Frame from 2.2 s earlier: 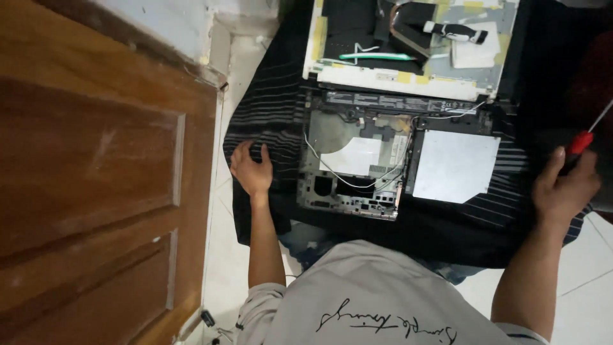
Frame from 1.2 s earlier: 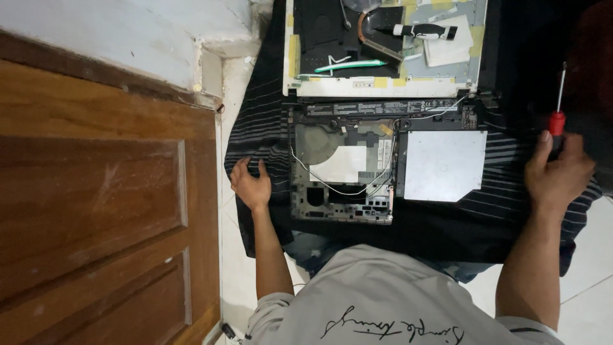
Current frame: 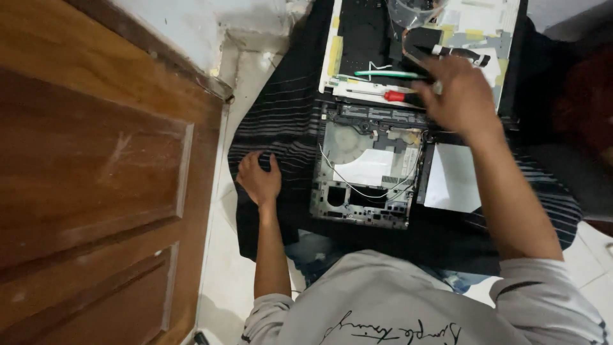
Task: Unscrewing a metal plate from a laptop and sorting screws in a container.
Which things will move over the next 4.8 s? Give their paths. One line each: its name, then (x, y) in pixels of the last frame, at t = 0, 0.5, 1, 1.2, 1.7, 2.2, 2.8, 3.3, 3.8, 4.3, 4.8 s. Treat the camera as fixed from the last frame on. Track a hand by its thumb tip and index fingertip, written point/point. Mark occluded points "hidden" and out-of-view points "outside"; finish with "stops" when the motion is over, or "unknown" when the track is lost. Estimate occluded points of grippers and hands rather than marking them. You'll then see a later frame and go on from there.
clear plastic container of screws: (414, 11) (410, 4) (421, 42) (422, 79) (412, 151) (383, 170) (387, 171) (387, 171) (384, 172) (387, 179) (377, 195)
black and white screwdriver: (457, 54) (457, 54) (457, 54) (457, 54) (457, 54) (457, 54) (458, 54) (509, 87) (436, 170) (439, 189) (438, 224)
left hand: (272, 157)/(263, 153) (270, 155)/(262, 154) (269, 156)/(263, 155) (271, 157)/(262, 156) (272, 160)/(262, 156) (272, 159)/(261, 156) (272, 160)/(263, 154) (264, 174)/(258, 168) (375, 185)/(354, 166) (387, 200)/(356, 165) (359, 216)/(351, 181)
right hand: (414, 86)/(421, 60) outside/(433, 9) (449, 53)/(446, 37) (451, 92)/(450, 70) (443, 158)/(435, 145) (407, 175)/(403, 164) (459, 67)/(469, 42) (524, 95)/(529, 83) (459, 178)/(442, 172) (463, 199)/(443, 189) (440, 234)/(444, 221)

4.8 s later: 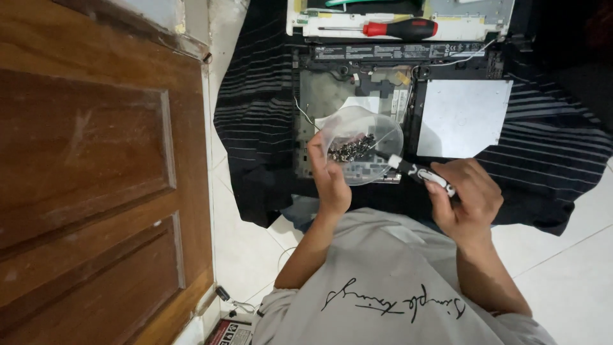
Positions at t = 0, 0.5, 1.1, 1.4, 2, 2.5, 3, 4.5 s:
black and white screwdriver: (418, 172) (408, 161) (397, 172) (380, 178) (377, 181) (404, 166) (390, 174) (387, 174)
left hand: (333, 171)/(328, 132) (343, 184)/(330, 136) (340, 192)/(328, 135) (329, 193)/(326, 136) (344, 201)/(330, 137) (346, 201)/(327, 137) (344, 197)/(324, 135) (348, 228)/(319, 145)
right hand: (421, 182)/(429, 168) (410, 171)/(416, 160) (403, 180)/(402, 170) (379, 194)/(389, 174) (379, 194)/(388, 178) (402, 180)/(419, 167) (391, 184)/(399, 171) (402, 183)/(407, 173)

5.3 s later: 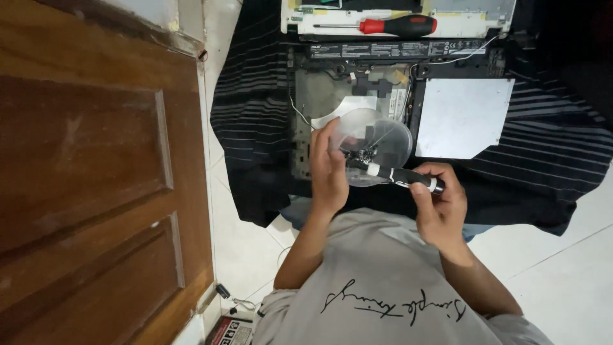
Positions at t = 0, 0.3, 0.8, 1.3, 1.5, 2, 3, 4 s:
clear plastic container of screws: (370, 147) (369, 146) (371, 117) (366, 114) stops
black and white screwdriver: (397, 175) (409, 166) (425, 147) (423, 135) (418, 136) (488, 130) (451, 141) (409, 138)
left hand: (333, 150)/(336, 121) (329, 131)/(329, 117) (342, 95)/(343, 110) (369, 125)/(357, 92) (401, 133)/(392, 112) (377, 107)/(353, 132) (392, 139)/(395, 104) (340, 114)/(331, 93)
right hand: (416, 180)/(417, 174) (427, 171)/(429, 167) (453, 145)/(439, 160) (449, 128)/(436, 150) (445, 128)/(438, 146) (535, 135)/(516, 146) (473, 148)/(480, 144) (406, 146)/(419, 136)

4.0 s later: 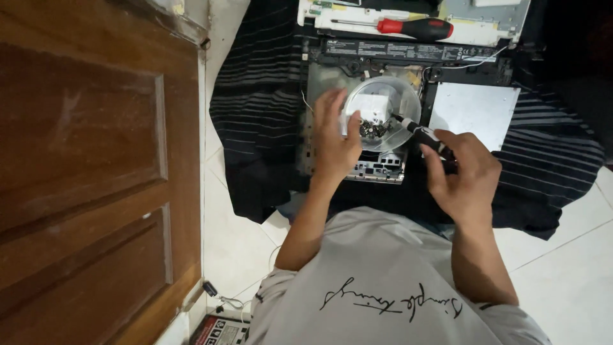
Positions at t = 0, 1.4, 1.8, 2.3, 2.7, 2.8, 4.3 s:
clear plastic container of screws: (381, 114) (395, 118) (388, 116) (385, 115) (383, 115) (383, 115) (378, 114)
black and white screwdriver: (426, 139) (393, 153) (403, 148) (411, 143) (415, 135) (417, 133) (409, 132)
left hand: (357, 111)/(347, 90) (379, 142)/(378, 120) (362, 137)/(362, 114) (363, 142)/(365, 118) (364, 143)/(364, 119) (365, 143)/(364, 120) (369, 132)/(367, 110)
right hand: (423, 146)/(437, 137) (419, 148)/(407, 166) (414, 155)/(422, 149) (419, 153)/(437, 152) (424, 147)/(434, 145) (427, 148)/(435, 146) (409, 142)/(434, 126)

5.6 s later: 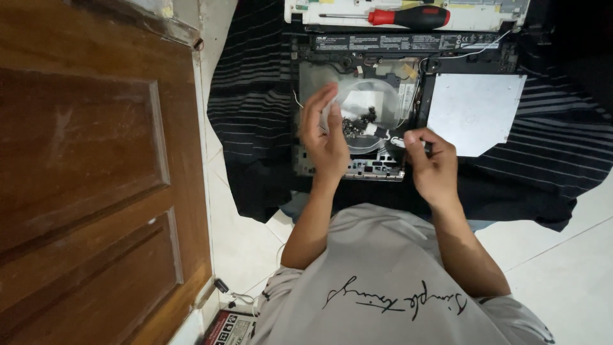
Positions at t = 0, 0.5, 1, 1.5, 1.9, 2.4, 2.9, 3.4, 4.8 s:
black and white screwdriver: (392, 138) (403, 129) (405, 131) (392, 135) (395, 149) (398, 160) (425, 148) (429, 147) (425, 142)
left hand: (335, 106)/(337, 90) (330, 96)/(331, 81) (313, 116)/(315, 90) (315, 85)/(349, 111) (344, 80)/(344, 122) (318, 72)/(324, 112) (377, 93)/(371, 116) (363, 103)/(370, 95) (370, 101)/(370, 95)
right hand: (410, 132)/(401, 146) (431, 125)/(419, 155) (431, 129)/(416, 155) (412, 131)/(400, 148) (401, 156)/(405, 156) (398, 174)/(411, 161) (429, 162)/(442, 148) (433, 155)/(445, 142) (427, 151)/(440, 139)

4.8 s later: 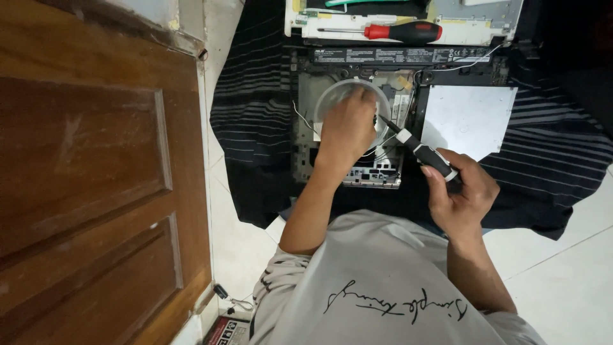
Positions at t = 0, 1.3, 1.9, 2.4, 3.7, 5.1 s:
black and white screwdriver: (423, 152) (423, 177) (424, 186) (435, 181) (446, 160) (433, 163)
left hand: (370, 112)/(371, 106) (366, 160)/(353, 148) (365, 166)/(351, 155) (366, 153)/(357, 143) (351, 128)/(368, 109) (357, 121)/(370, 111)
right hand: (425, 161)/(438, 150) (434, 192)/(446, 175) (434, 202)/(449, 185) (444, 198)/(461, 182) (453, 176)/(471, 161) (440, 179)/(456, 164)

